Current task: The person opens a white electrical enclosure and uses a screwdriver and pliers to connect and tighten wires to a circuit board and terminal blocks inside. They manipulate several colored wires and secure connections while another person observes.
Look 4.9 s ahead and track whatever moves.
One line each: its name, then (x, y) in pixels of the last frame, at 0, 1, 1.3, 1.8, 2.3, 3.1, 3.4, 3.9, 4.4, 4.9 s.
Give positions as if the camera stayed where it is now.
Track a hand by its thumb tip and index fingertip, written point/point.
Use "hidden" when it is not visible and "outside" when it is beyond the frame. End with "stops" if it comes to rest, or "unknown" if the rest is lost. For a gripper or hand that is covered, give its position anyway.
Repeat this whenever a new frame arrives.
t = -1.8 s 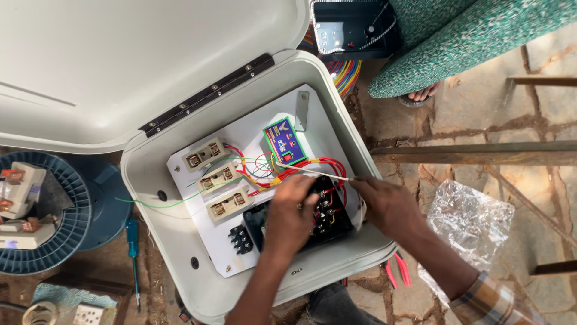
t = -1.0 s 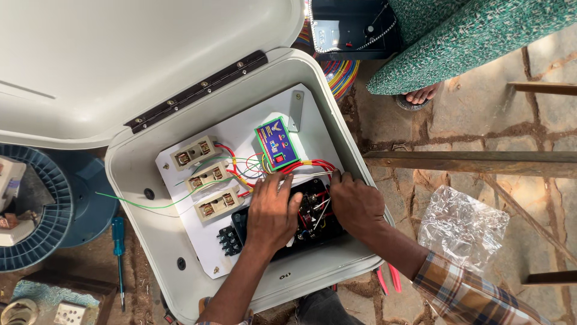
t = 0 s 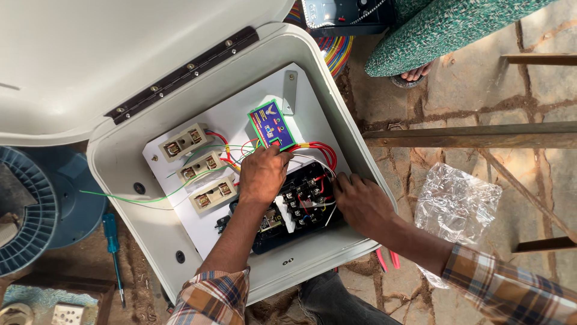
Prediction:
white wires: (321, 162) (324, 158) (330, 163) (324, 163) (331, 158) (342, 147) (325, 146) stops
left hand: (286, 162)/(289, 156) (284, 170)/(293, 157) (290, 169)/(292, 156) (335, 173)/(334, 168) (332, 164)/(332, 164) (335, 177)/(331, 168) (330, 187)/(324, 177) (325, 184)/(321, 178) (322, 184)/(321, 177) (324, 184)/(322, 173)
right hand: (347, 197)/(339, 179) (341, 199)/(335, 181) (342, 191)/(339, 184) (343, 190)/(338, 180) (345, 177)/(343, 164) (358, 182)/(345, 170) (350, 181)/(356, 184) (341, 174)/(353, 181) (342, 175)/(353, 179) (349, 177)/(354, 181)

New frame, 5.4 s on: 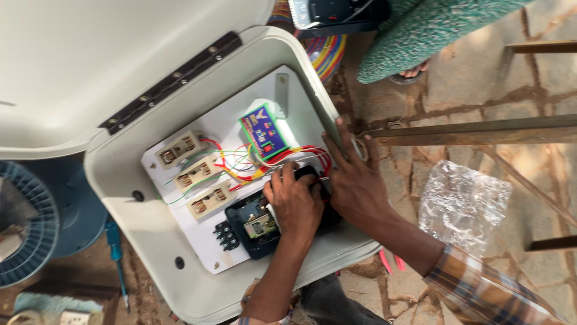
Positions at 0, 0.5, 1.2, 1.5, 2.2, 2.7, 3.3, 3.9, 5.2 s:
white wires: (311, 152) (311, 158) (309, 158) (310, 156) (312, 155) (319, 160) (316, 175) stops
left hand: (317, 186)/(314, 178) (317, 189)/(315, 180) (315, 189)/(315, 181) (318, 189)/(314, 181) (317, 183)/(313, 180) (317, 185)/(314, 185) (318, 207)/(314, 211) (323, 239)/(317, 236) (267, 177)/(266, 167)
right hand: (331, 184)/(337, 173) (327, 182)/(342, 186) (326, 178)/(338, 179) (326, 181)/(338, 179) (326, 179)/(335, 175) (349, 181)/(339, 169) (330, 187)/(337, 153) (328, 224)/(321, 214) (320, 233)/(328, 232)

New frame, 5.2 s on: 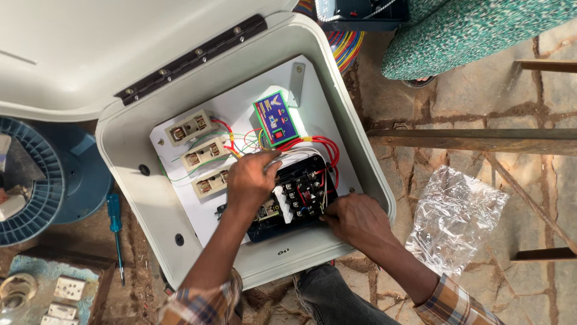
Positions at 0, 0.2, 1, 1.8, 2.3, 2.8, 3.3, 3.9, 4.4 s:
left hand: (276, 162)/(277, 152) (290, 207)/(289, 205) (311, 217)/(306, 218) (309, 218)/(304, 218) (309, 218)/(303, 219) stops
right hand: (322, 221)/(329, 222) (316, 224)/(324, 223) (323, 225)/(324, 216) (375, 189)/(382, 173) stops

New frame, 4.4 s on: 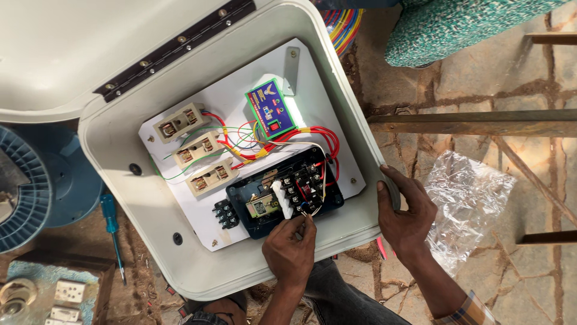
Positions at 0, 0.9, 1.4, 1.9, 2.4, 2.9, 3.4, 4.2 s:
left hand: (310, 218)/(306, 219) (309, 216)/(304, 218) (307, 216)/(303, 218) (307, 214)/(301, 213) (318, 219)/(314, 220) (303, 144)/(298, 141) (297, 135)/(294, 131) (293, 143)/(295, 143)
right hand: (380, 182)/(385, 167) (381, 184)/(386, 167) (356, 209)/(356, 195) (327, 238)/(322, 209) (329, 235)/(326, 210) (339, 225)/(338, 211) (334, 220)/(335, 208) (321, 215)/(329, 213)

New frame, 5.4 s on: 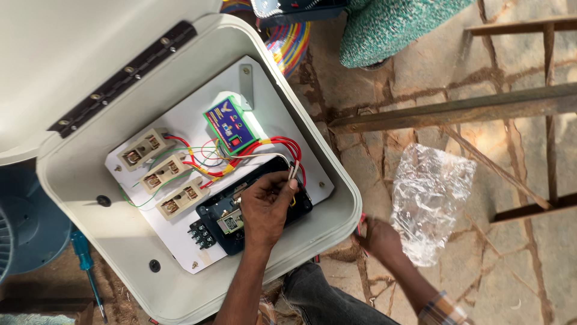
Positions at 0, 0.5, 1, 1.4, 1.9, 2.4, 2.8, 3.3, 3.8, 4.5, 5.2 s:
red and black pliers: (362, 226) (367, 231) (384, 225) (344, 211) (345, 208) (374, 185) (357, 199) (352, 197) (347, 197) (349, 196) (385, 215)
left hand: (295, 181)/(294, 176) (304, 184)/(302, 179) (311, 187)/(309, 183) (311, 190)/(309, 187) (325, 200)/(303, 204) (302, 175)/(310, 175) (306, 174)/(310, 171) (306, 173)/(310, 169) (310, 172)/(311, 173) (337, 188)/(314, 182) (310, 190)/(311, 192)
right hand: (356, 236)/(367, 222) (366, 239)/(372, 234) (409, 275)/(378, 240) (365, 259)/(330, 222) (366, 249)/(344, 237) (389, 242)/(355, 188) (374, 249)/(342, 213) (380, 245)/(340, 214) (365, 241)/(339, 215) (370, 240)/(348, 223) (374, 235)/(371, 224)

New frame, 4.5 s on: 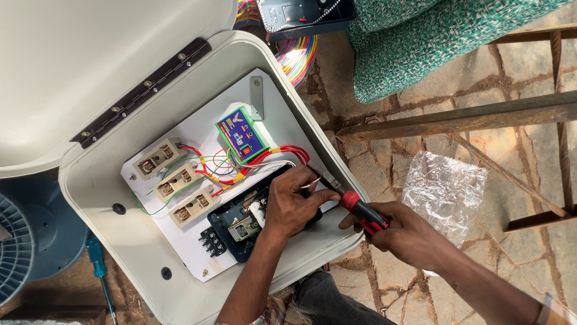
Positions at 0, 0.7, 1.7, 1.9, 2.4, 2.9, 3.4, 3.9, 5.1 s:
white wires: (291, 164) (299, 170) (293, 169) (293, 170) (298, 171) (290, 172) (296, 179) (289, 176) (297, 184)
red and black pliers: (352, 202) (387, 220) (356, 209) (355, 209) (377, 196) (372, 226) (350, 255) (350, 255) hidden
left hand: (340, 196)/(317, 190) (312, 197)/(314, 199) (317, 194)/(318, 196) (319, 197)/(319, 199) (328, 187)/(299, 207) (309, 208)/(308, 200) (314, 212)/(319, 200) (319, 214)/(320, 211) (288, 234)/(286, 226)
right hand: (373, 246)/(351, 229) (376, 240)/(373, 228) (390, 254)/(355, 225) (391, 249)/(361, 227) (385, 242)/(367, 220) (363, 234)/(366, 227) (339, 220)/(334, 202) (340, 220)/(334, 211) (303, 242)/(300, 231)

